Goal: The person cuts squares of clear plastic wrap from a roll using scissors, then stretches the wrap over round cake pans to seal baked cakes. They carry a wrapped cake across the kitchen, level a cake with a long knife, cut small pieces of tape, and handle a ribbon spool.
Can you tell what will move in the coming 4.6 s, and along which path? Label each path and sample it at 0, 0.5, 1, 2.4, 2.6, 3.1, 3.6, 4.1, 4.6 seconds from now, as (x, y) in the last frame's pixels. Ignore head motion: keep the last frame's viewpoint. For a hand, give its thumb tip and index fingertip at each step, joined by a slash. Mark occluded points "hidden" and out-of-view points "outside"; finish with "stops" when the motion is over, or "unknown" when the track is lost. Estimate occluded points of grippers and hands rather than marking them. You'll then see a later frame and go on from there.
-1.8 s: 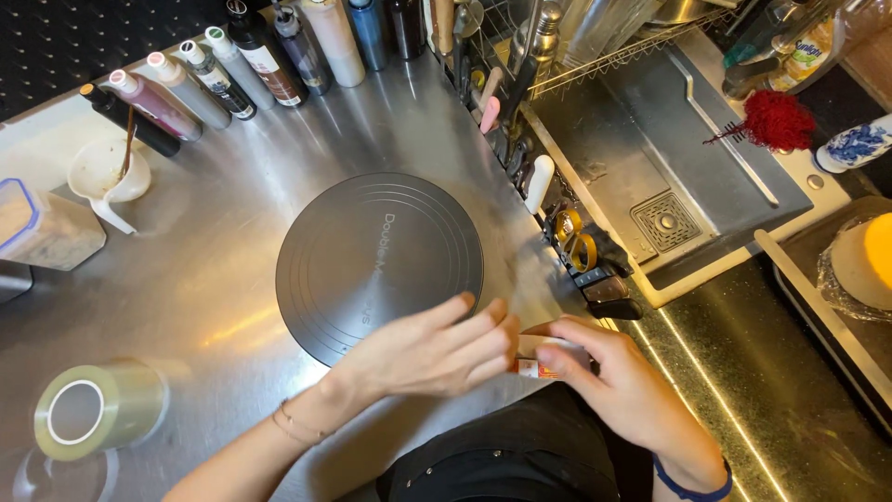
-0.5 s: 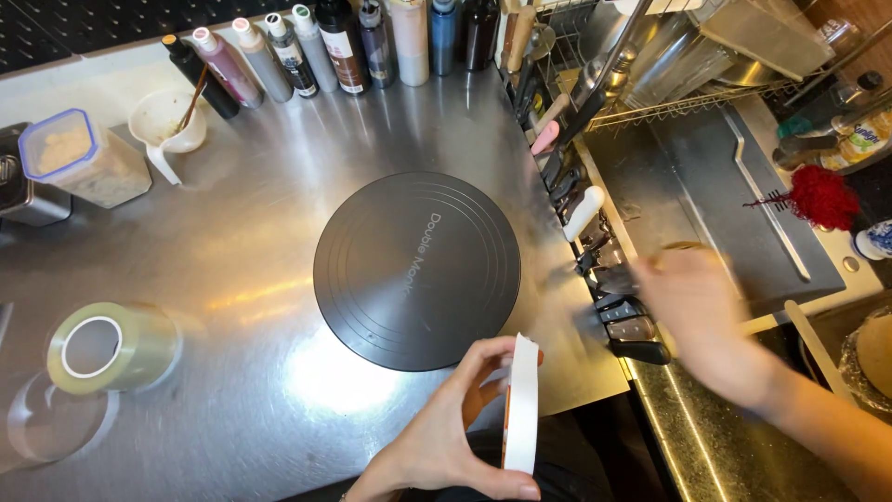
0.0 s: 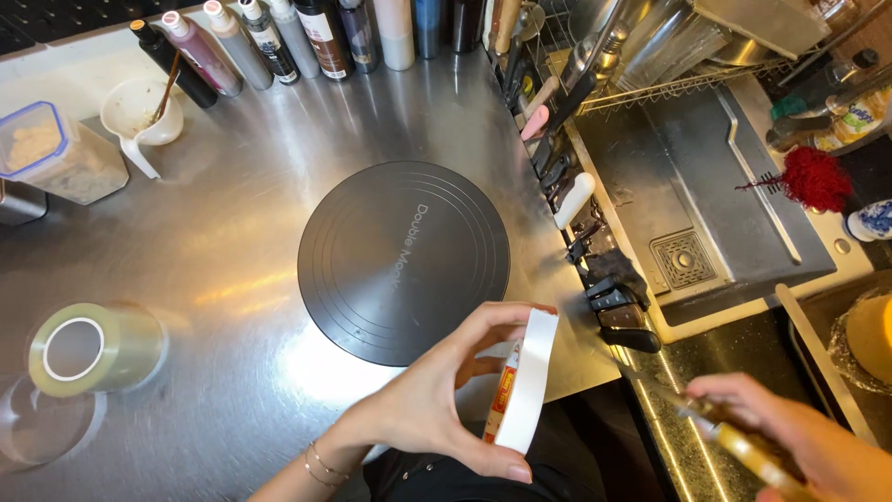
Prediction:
white double-sided tape roll: (520, 383) (524, 407) (520, 409) (496, 330) (491, 334) (491, 347) (483, 370) (489, 393) (485, 409)
yellow-handled scissors: (718, 430) (645, 410) (639, 408) (552, 346) (548, 346) (554, 345) (632, 410) (617, 402) (622, 417)
small white tape piece: hidden hidden hidden (491, 258) (485, 256) (493, 269) (488, 259) (517, 280) (511, 291)
left hand: (520, 472)/(542, 313) (514, 498)/(564, 341) (513, 494)/(555, 342) (531, 369)/(482, 249) (525, 370)/(480, 249) (515, 416)/(480, 255) (466, 460)/(477, 249) (480, 478)/(501, 270) (462, 484)/(501, 280)
right hand: (769, 476)/(735, 392) (679, 481)/(632, 390) (672, 461)/(631, 405) (531, 356)/(529, 323) (522, 355)/(521, 325) (534, 351)/(516, 327) (659, 470)/(616, 387) (623, 472)/(588, 384) (664, 497)/(607, 397)

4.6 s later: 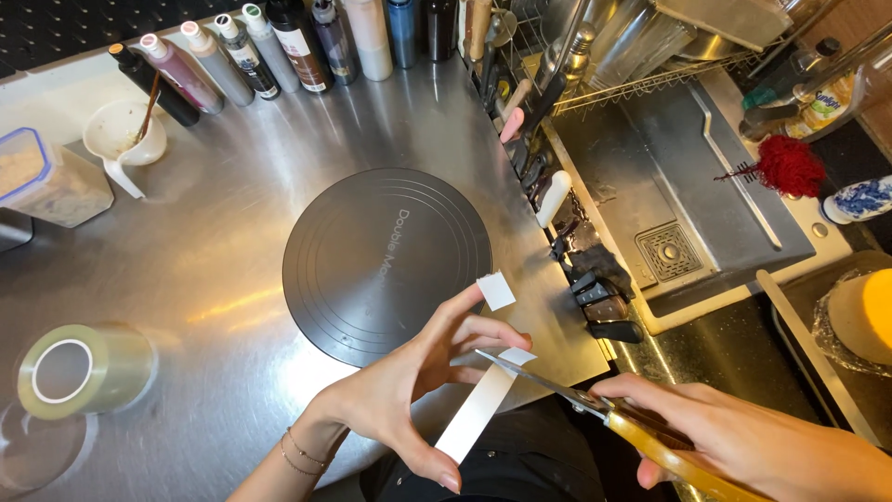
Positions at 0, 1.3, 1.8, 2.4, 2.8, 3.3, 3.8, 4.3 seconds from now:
white double-sided tape roll: (477, 410) (398, 284) (401, 269) (440, 244) stops
yellow-handled scissors: (610, 411) (572, 222) hidden hidden hidden hidden hidden hidden
clear plastic strip: (45, 446) (45, 446) (45, 446) (45, 446) outside outside outside outside
small white tape piece: (495, 290) (364, 202) (381, 199) (14, 417) outside outside outside outside
small white tape piece: hidden hidden hidden (128, 370) (126, 334) outside outside outside
left hand: (451, 483)/(485, 280) (439, 300)/(358, 195) (426, 289)/(371, 204) (22, 489)/(35, 408) (70, 403)/outside outside outside outside
right hand: (655, 490)/(598, 394) (576, 252)/(585, 256) (573, 276)/(566, 273) (174, 365)/(172, 353) (118, 363)/(136, 340) outside/(2, 332) outside outside

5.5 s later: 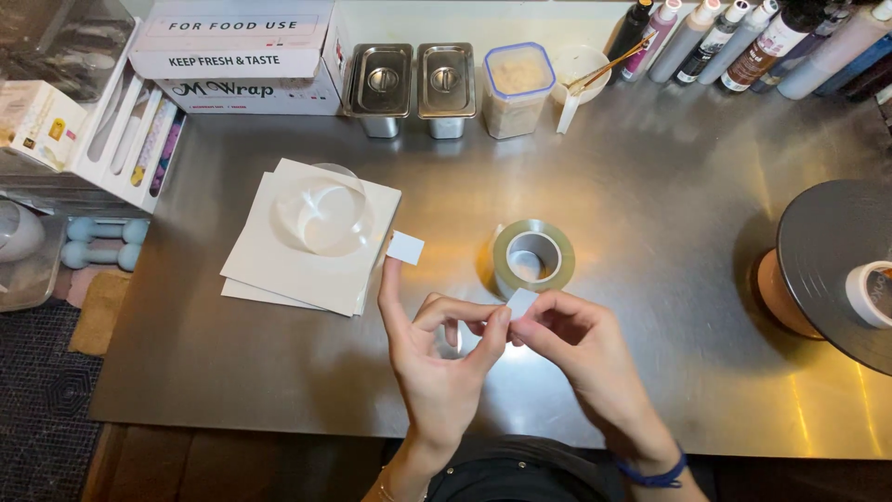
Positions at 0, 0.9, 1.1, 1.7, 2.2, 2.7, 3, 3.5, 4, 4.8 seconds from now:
clear plastic strip: (495, 342) (505, 352) (512, 350) (518, 354) (550, 377) (651, 403) (679, 392) (864, 294) (615, 225) (655, 195)
small white tape piece: (406, 248) (470, 274) (477, 242) (459, 207) (493, 224) (615, 256) (618, 250) (654, 156) (624, 188) (578, 239)
small white tape piece: (520, 303) (514, 277) (514, 279) (524, 275) (554, 313) (664, 329) (693, 354) (659, 215) (647, 166) (673, 151)
left hand: (504, 319)/(404, 247) (510, 301)/(470, 266) (507, 301)/(474, 237) (508, 303)/(451, 206) (537, 322)/(479, 221) (654, 347)/(605, 244) (690, 362)/(614, 255) (656, 241)/(680, 155) (573, 231)/(595, 189) (548, 309)/(569, 225)
right hand: (522, 333)/(517, 323) (524, 307)/(517, 297) (520, 309)/(518, 297) (534, 306)/(526, 295) (566, 346)/(552, 336) (670, 373)/(652, 354) (739, 361)/(713, 348) outside (669, 147)/(662, 165) (598, 251)/(584, 240)

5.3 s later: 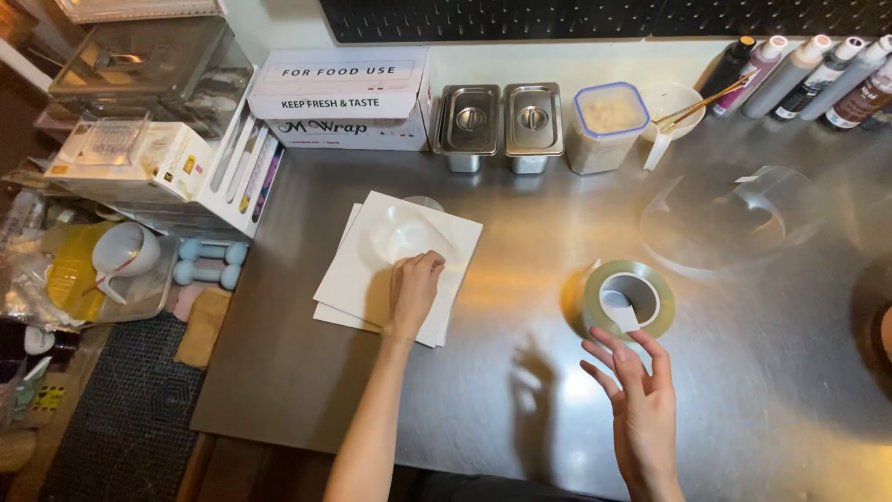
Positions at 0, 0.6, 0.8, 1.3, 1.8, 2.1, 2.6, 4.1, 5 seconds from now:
clear plastic strip: (408, 237) (501, 322) (527, 332) (525, 352) (524, 361) (537, 380) (544, 380) (547, 400) (613, 453)
small white tape piece: (626, 318) (646, 278) (619, 324) (619, 255) (614, 333) (582, 354) (581, 342) (574, 357) (644, 417)
left hand: (445, 268)/(440, 257) (488, 420)/(508, 367) (472, 297)/(487, 267) (515, 348)/(508, 339) (537, 335)/(546, 328) (549, 340)/(554, 334) (562, 355)/(557, 341) (547, 384)/(561, 364) (628, 460)/(618, 431)
right hand: (624, 349)/(625, 329) (558, 361)/(633, 294) (528, 402)/(610, 340) (624, 334)/(630, 272) (622, 340)/(617, 325) (597, 356)/(588, 360) (581, 355)/(585, 349) (564, 385)/(571, 370) (643, 459)/(644, 439)

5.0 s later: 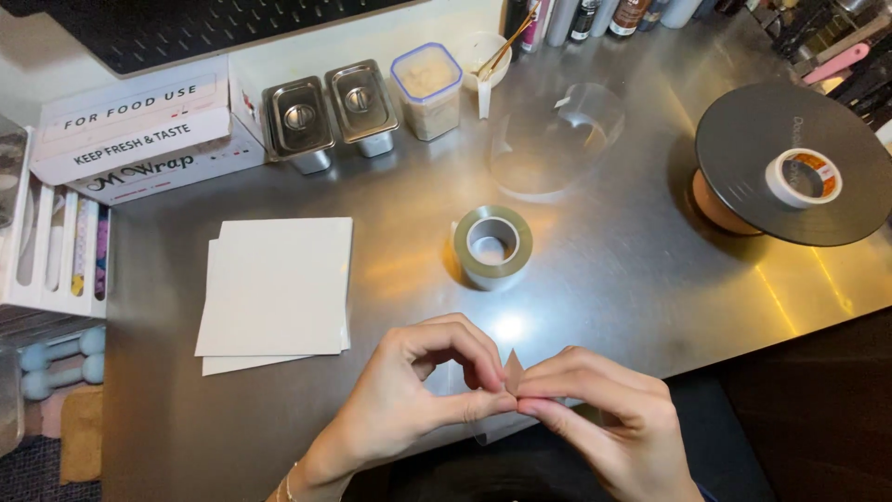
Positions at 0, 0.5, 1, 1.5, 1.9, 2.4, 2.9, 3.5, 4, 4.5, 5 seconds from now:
wide roll of clear plastic film: (492, 247) (492, 247) (492, 247) (492, 247) (492, 247) (513, 226) (506, 376) outside outside outside outside
clear plastic strip: (502, 409) (682, 388) (692, 323) (834, 153) (577, 213) (608, 193) (608, 193) hidden hidden hidden hidden
small white tape piece: (513, 368) (727, 326) (744, 299) (676, 200) (656, 170) (664, 157) hidden hidden hidden hidden hidden
left hand: (508, 414)/(494, 390) (708, 364)/(725, 321) (775, 318)/(714, 227) (603, 180)/(630, 160) (466, 194)/(483, 193) (548, 239)/(518, 230) (486, 416)/(484, 380) outside outside outside outside
right hand: (530, 402)/(526, 384) (707, 369)/(696, 351) (783, 299)/(764, 292) outside (668, 175)/(651, 182) (707, 195)/(699, 193) (552, 309)/(523, 296) outside/(330, 500) outside outside outside

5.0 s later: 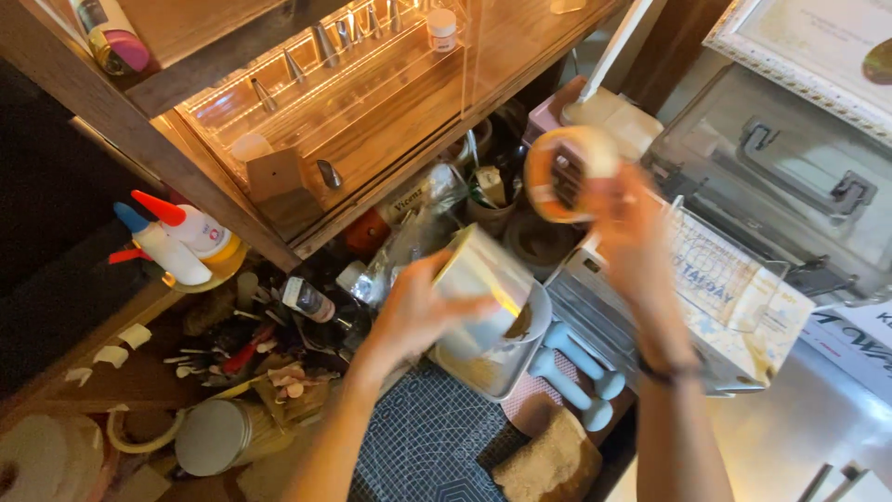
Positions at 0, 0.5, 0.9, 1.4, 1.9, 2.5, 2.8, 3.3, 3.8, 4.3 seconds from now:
wide roll of clear plastic film: (481, 293) (522, 225) (562, 229) (629, 278) (629, 278) (629, 278) (629, 278) (629, 278) (629, 278) hidden
beige masking tape roll: (571, 174) (724, 353) (710, 358) (635, 278) (676, 225) (614, 380) (614, 380) (614, 380) (614, 380) hidden
jar with silver lid: (223, 436) (223, 436) (223, 436) (223, 436) (223, 436) (309, 378) (294, 409) (333, 420) stops
pale pink ribbon spool: (45, 463) (45, 463) (45, 463) (45, 463) (45, 463) (45, 463) (45, 463) (45, 463) (201, 379) (171, 379)
left hand: (493, 307)/(480, 274) (530, 266)/(524, 223) (552, 279)/(564, 242) (569, 287)/(569, 250) unknown
right hand: (594, 196)/(593, 187) (762, 408)/(752, 362) (729, 415)/(726, 382) (615, 321)/(613, 305) (651, 232)/(654, 220) (599, 467)/(574, 475) (577, 483)/(563, 480) outside/(555, 494) outside/(468, 496) (258, 376)/(269, 366)

